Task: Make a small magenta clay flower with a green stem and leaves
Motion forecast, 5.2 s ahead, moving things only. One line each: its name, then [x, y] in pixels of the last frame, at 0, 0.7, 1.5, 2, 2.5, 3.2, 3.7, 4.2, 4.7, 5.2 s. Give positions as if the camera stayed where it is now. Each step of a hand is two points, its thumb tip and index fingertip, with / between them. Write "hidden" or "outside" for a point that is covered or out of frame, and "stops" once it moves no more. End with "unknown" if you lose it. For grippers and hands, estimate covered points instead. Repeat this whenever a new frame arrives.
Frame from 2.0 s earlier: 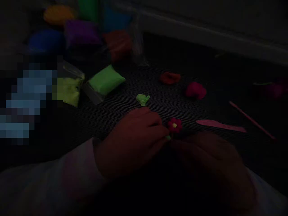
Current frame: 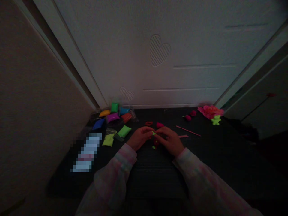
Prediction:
light green clay lump: [153, 133] [152, 133] [148, 129] [148, 130] [148, 130] [150, 131] [147, 129] stops
left hand: [152, 130]/[153, 131] [151, 130]/[152, 132] [149, 127]/[150, 128] [154, 133]/[151, 130] [152, 131]/[150, 130] [153, 132]/[152, 130] [148, 128]/[150, 127] stops
right hand: [155, 136]/[154, 134] [154, 138]/[152, 134] [158, 131]/[156, 127] [156, 133]/[154, 129] [162, 127]/[161, 123] [158, 131]/[156, 128] [164, 125]/[161, 123] [165, 124]/[161, 122] [167, 124]/[163, 122] [163, 126]/[160, 124]

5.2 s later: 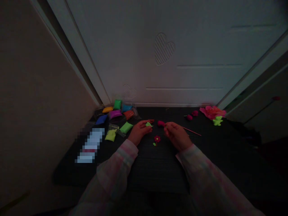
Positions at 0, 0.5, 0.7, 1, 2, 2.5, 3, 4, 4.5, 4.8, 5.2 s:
light green clay lump: [148, 125] [153, 128] [153, 128] [153, 128] [148, 129] [147, 131] [148, 132] stops
left hand: [149, 124]/[150, 122] [154, 128]/[155, 125] [154, 128]/[155, 125] [154, 128]/[156, 127] [150, 129]/[149, 127] stops
right hand: [164, 124]/[161, 122] [159, 128]/[157, 125] [159, 128]/[157, 126] [156, 131]/[155, 129] [162, 128]/[159, 126] [171, 157]/[169, 151] [172, 163]/[167, 151] [179, 169]/[174, 155] [175, 171]/[170, 156] [175, 159]/[171, 155] [170, 151]/[170, 152]

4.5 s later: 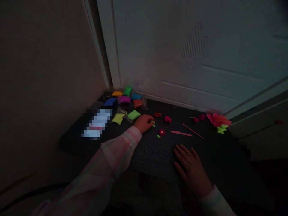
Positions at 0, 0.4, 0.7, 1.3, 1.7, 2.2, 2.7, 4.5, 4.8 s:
tiny green clay ball: hidden hidden hidden [174, 129] [178, 130] [168, 136] [151, 148] hidden hidden
left hand: [155, 122]/[154, 120] [155, 123]/[154, 120] [154, 123]/[153, 120] [154, 122]/[153, 120] [154, 121]/[153, 120] [154, 113]/[154, 113] [145, 124]/[162, 120] [164, 147]/[168, 156] [157, 117]/[155, 123]
right hand: [173, 162]/[171, 149] [175, 152]/[171, 148] [173, 144]/[172, 145] [176, 127]/[172, 124] [177, 126]/[172, 125] [176, 126]/[172, 124] [156, 155]/[149, 147] [181, 155]/[185, 136] [168, 130]/[167, 127]

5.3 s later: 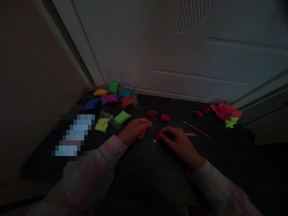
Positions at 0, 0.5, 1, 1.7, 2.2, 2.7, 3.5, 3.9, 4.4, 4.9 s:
small magenta clay flower: [159, 136] [171, 131] [169, 139] [169, 139] [169, 140] [172, 141] [166, 145] [165, 145] [164, 145] [170, 133]
small green clay leaf: [154, 141] [161, 131] [161, 134] [161, 134] [161, 134] [162, 136] hidden hidden hidden hidden
left hand: [152, 122]/[150, 127] [161, 142]/[159, 133] [158, 138]/[159, 132] [158, 139]/[161, 136] [158, 139]/[161, 134] [157, 135]/[160, 133] [163, 141]/[161, 141] [162, 139]/[160, 140] stops
right hand: [160, 135]/[159, 134] [170, 134]/[172, 124] [170, 143]/[165, 135] [167, 143]/[169, 126] [168, 143]/[165, 136] [170, 144]/[170, 141] [168, 146]/[165, 144] [167, 145]/[164, 143] [167, 147]/[164, 144] [169, 136]/[170, 127]

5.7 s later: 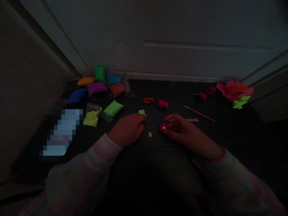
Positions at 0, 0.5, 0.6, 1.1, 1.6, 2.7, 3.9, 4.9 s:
small magenta clay flower: [164, 128] [167, 132] [167, 132] [167, 132] [167, 132] hidden hidden [167, 133]
small green clay leaf: [150, 134] [150, 134] [150, 134] [150, 134] [153, 137] [162, 131] [147, 125] [144, 124]
thin reddish-brown clay stem: [153, 134] [153, 134] [153, 134] [153, 132] [155, 135] [166, 132] hidden [159, 143]
left hand: [142, 124]/[146, 123] [139, 122]/[143, 118] [142, 124]/[144, 121] [148, 132]/[151, 132] [150, 136]/[150, 136] [161, 131]/[164, 131] [147, 127]/[148, 125] [148, 124]/[149, 124]
right hand: [164, 131]/[164, 122] [169, 134]/[168, 125] [171, 135]/[169, 127] [171, 134]/[170, 132] [171, 138]/[169, 132] [164, 135]/[163, 133] [160, 146]/[157, 143] [163, 145]/[161, 142]

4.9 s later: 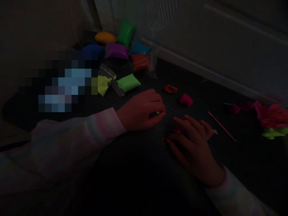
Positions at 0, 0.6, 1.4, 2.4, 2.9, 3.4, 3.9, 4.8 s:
small magenta clay flower: [177, 131] [177, 131] [177, 131] [177, 131] [177, 131] [169, 127] stops
left hand: [164, 114]/[163, 115] [164, 113]/[163, 113] [164, 112]/[163, 112] [165, 113]/[163, 113] [164, 116]/[164, 117] [166, 119]/[168, 115] [165, 130]/[167, 128] [166, 131]/[166, 130]
right hand: [169, 142]/[167, 139] [158, 167]/[158, 143] [157, 174]/[154, 145] [161, 148]/[158, 146] [177, 143]/[181, 125] [170, 135]/[170, 121] [169, 134]/[172, 128] [171, 133]/[170, 129]

